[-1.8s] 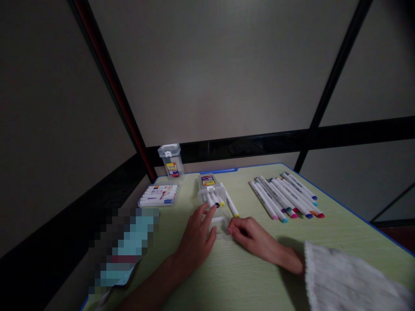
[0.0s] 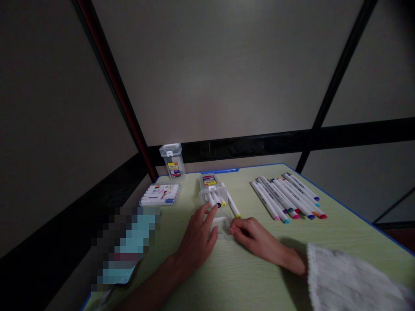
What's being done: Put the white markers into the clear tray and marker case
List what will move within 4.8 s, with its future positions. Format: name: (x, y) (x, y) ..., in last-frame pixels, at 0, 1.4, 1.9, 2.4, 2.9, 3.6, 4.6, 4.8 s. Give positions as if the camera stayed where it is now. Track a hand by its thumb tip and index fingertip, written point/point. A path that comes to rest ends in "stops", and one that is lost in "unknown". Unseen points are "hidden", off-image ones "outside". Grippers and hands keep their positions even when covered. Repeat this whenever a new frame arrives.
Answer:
white marker with pink cap: (264, 201) (264, 201) (264, 201) (264, 201) (264, 201) (264, 201) (243, 203) (243, 203)
bunch of white markers with colored caps: (291, 197) (291, 197) (291, 197) (291, 197) (289, 194) (281, 196) (262, 199) (267, 199)
left hand: (214, 228)/(219, 207) (213, 227)/(216, 209) (212, 227)/(218, 213) (212, 227)/(219, 217) (211, 229)/(219, 221) (212, 229)/(220, 222) stops
right hand: (230, 229)/(237, 241) (230, 229)/(237, 241) (232, 229)/(234, 239) (250, 210)/(245, 209) (265, 197)/(271, 184) (280, 189)/(283, 184) (260, 195)/(260, 185) (252, 202)/(252, 196)

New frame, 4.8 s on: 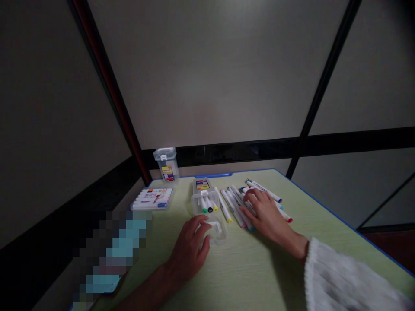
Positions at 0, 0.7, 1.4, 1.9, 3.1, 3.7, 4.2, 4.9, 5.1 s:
white marker with pink cap: (232, 208) (231, 206) (229, 207) (230, 205) (232, 208) (231, 217) (218, 233) (214, 249) (213, 250)
left hand: (205, 237)/(213, 229) (205, 236)/(212, 230) (205, 239)/(213, 233) (206, 239)/(213, 233) (207, 239)/(215, 227) (205, 240)/(213, 223) (197, 229)/(199, 212) (191, 234)/(201, 229) (192, 235)/(201, 231)
right hand: (243, 207)/(243, 202) (236, 222)/(241, 220) (239, 223)/(242, 225) (240, 216)/(241, 215) (238, 227)/(234, 227) (241, 246)/(244, 266) (244, 255)/(242, 270) (239, 260)/(247, 281) (237, 261)/(244, 278)

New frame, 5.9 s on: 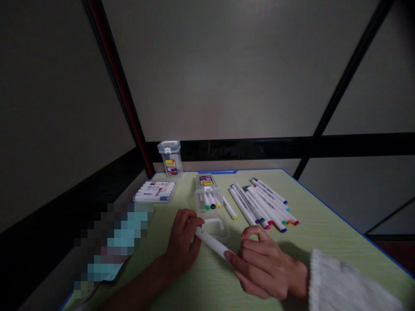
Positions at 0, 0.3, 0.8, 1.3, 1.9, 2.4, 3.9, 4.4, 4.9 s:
white marker with pink cap: (220, 249) (224, 243) (227, 244) (227, 242) (228, 243) (230, 246) (224, 237) (221, 233) (219, 231)
left hand: (196, 231)/(205, 226) (205, 235)/(212, 227) (208, 243)/(208, 233) (207, 240)/(206, 231) (208, 238)/(210, 232) (205, 231)/(210, 226) (204, 231)/(217, 218) (204, 229)/(214, 215) (204, 229)/(213, 214)
right hand: (238, 264)/(227, 260) (243, 256)/(232, 253) (246, 249)/(239, 251) (248, 249)/(239, 251) (247, 250)/(238, 253) (241, 256)/(235, 258) (229, 263)/(227, 255) (230, 260)/(222, 250) (230, 260)/(221, 246)

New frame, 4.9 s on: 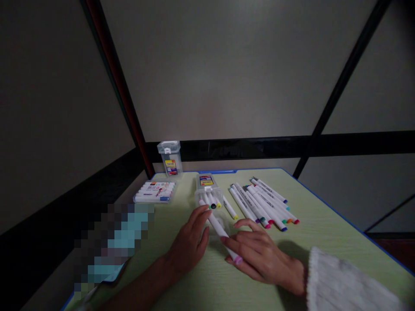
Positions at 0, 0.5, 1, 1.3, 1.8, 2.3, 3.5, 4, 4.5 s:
white marker with pink cap: (220, 230) (217, 228) (216, 227) (216, 226) (215, 225) (214, 224) (212, 221) stops
left hand: (204, 228)/(213, 213) (204, 227)/(213, 212) (203, 227)/(212, 212) (204, 227)/(212, 211) (204, 228)/(212, 210) (204, 229)/(212, 213) (209, 256)/(224, 250) (209, 252)/(222, 249) (207, 250)/(220, 246)
right hand: (231, 258)/(221, 245) (229, 256)/(217, 242) (227, 257)/(217, 241) (227, 256)/(217, 242) (227, 259)/(214, 238) (227, 260)/(214, 238) (226, 253)/(220, 248) (227, 253)/(219, 247) (229, 251)/(217, 245)

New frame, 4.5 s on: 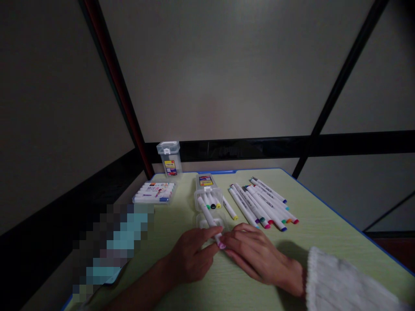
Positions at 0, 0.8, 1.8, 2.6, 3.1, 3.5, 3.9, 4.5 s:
left hand: (208, 251)/(220, 247) (214, 245)/(216, 245) (210, 241)/(215, 235) (209, 239)/(214, 234) (209, 237)/(214, 232) stops
right hand: (229, 252)/(218, 246) (228, 251)/(213, 242) (226, 252)/(211, 242) (226, 251)/(221, 253) (224, 253)/(226, 260) stops

